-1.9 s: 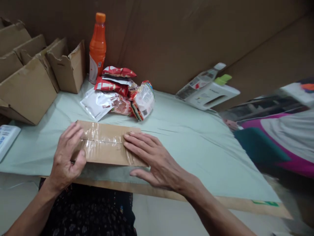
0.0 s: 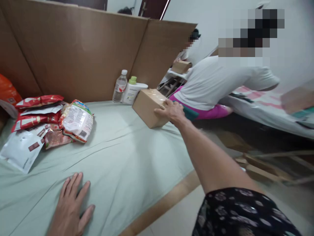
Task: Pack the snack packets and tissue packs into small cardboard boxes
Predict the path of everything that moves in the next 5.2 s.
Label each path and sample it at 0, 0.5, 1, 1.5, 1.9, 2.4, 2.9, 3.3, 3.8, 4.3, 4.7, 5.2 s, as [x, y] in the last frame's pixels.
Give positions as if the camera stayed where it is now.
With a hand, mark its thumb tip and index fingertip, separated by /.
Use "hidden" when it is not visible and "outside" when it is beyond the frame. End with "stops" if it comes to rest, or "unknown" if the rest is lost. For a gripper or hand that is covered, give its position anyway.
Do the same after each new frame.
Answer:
small taped cardboard box: [151, 108] [147, 118] stops
clear snack bag with colorful trim: [77, 121] [77, 121] [77, 121] [77, 121] [77, 121] [77, 121] [74, 129] [98, 136] [113, 150] [81, 125] outside outside
left hand: [86, 201]/[90, 185] [91, 226]/[85, 195] outside unknown
right hand: [155, 109]/[163, 103] [115, 184]/[112, 174] unknown

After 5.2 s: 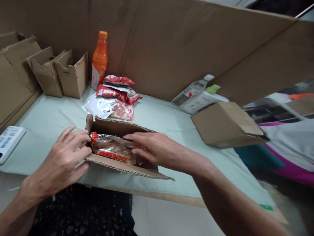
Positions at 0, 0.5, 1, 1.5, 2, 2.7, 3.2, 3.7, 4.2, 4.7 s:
long cardboard box: [120, 151] [127, 143] [129, 139] [124, 138] [127, 135] [269, 164] [229, 152] stops
small cardboard box with torn flaps: [73, 74] [73, 74] [73, 74] [73, 74] [73, 74] [73, 74] [73, 74] [73, 74] [63, 91] [107, 149]
clear snack bag with colorful trim: [114, 148] [122, 142] hidden hidden hidden hidden hidden hidden hidden hidden
left hand: [85, 155]/[90, 155] [95, 147]/[99, 130] [97, 142]/[101, 134] [96, 143]/[97, 125] [95, 138]/[104, 135] [114, 147]/[115, 140] [97, 146]/[101, 139] [75, 92]/[72, 81] [59, 88]/[63, 82] [64, 152]/[75, 159]
right hand: [135, 148]/[125, 147] [139, 123]/[136, 125] [144, 164]/[136, 143] [143, 153]/[136, 141] [133, 169]/[126, 141] [304, 176]/outside [189, 161]/[185, 155] [90, 174]/[83, 162] [92, 169]/[87, 160] [135, 137]/[128, 129]

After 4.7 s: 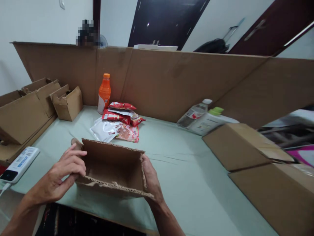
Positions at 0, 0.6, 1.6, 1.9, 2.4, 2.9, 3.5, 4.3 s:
small cardboard box with torn flaps: [113, 170] [120, 160] [115, 178] [121, 178] [121, 177] [124, 175] [132, 170] [127, 171]
red snack packet: [122, 106] [119, 105] [116, 138] [114, 161] [128, 159] [119, 169] [124, 176] [124, 176]
white pouch with brown squares: [104, 130] [104, 130] [104, 130] [104, 130] [104, 130] [104, 130] [104, 130] [185, 105]
left hand: [74, 170]/[83, 177] [83, 169]/[98, 171] [86, 166]/[97, 169] [83, 169]/[91, 170] [89, 167]/[93, 171] [91, 165]/[96, 169] [102, 176]/[102, 179] [98, 179]/[101, 184]
right hand: [141, 160]/[134, 151] [124, 110]/[121, 104] unknown

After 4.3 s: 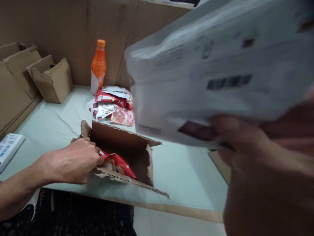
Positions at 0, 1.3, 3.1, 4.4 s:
white pouch with brown squares: [216, 75] [120, 153] stops
white pouch with brown squares: [102, 109] [97, 108] [183, 162] [106, 144]
left hand: [90, 167]/[93, 173] [100, 172]/[101, 169] unknown
right hand: [196, 119]/[216, 115] [108, 113]/[101, 110] [179, 158]/[168, 153] [119, 147]/[116, 148]

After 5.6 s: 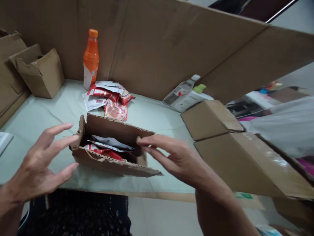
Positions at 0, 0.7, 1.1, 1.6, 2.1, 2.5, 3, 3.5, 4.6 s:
small cardboard box with torn flaps: [112, 148] [120, 146] [118, 140] [118, 144] [120, 148] [175, 139] [199, 109] [195, 112] [195, 112]
small open cardboard box: [39, 72] [39, 72] [39, 72] [39, 72] [39, 72] [39, 72] [39, 72] [39, 72] [90, 138]
left hand: [75, 159]/[84, 141] [83, 153]/[83, 130] [85, 146]/[89, 131] [84, 146]/[95, 141] [80, 142]/[91, 137] [113, 143]/[116, 128] [112, 151]/[117, 146] [99, 149]/[103, 138] [48, 151]/[61, 156]
right hand: [145, 145]/[134, 145] [134, 128]/[128, 124] [150, 160]/[129, 145] [134, 180]/[127, 151] [127, 174]/[120, 150] [171, 159]/[172, 142] [196, 113]/[202, 112] [138, 134]/[138, 129] [119, 140]/[116, 136]

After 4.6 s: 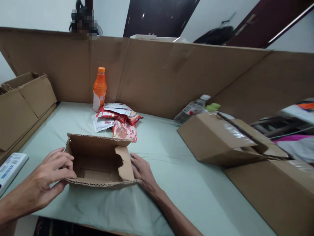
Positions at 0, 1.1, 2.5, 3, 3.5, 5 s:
small open cardboard box: [101, 161] [91, 157] [110, 153] [101, 160] [102, 197] [136, 184]
red snack packet: [111, 115] [142, 90] [109, 178] [109, 178] [109, 178] [113, 193]
white pouch with brown squares: [103, 123] [103, 123] [102, 120] [149, 90] [150, 164] [123, 177]
left hand: [61, 175]/[72, 181] [72, 174]/[80, 180] [83, 180]/[101, 182] [86, 185]/[96, 189] [84, 186]/[87, 182] [99, 170]/[100, 182]
right hand: [131, 164]/[127, 158] [140, 105]/[136, 104] [108, 125]/[107, 119] [137, 113]/[130, 108] [150, 170]/[131, 167] [142, 223]/[131, 209]

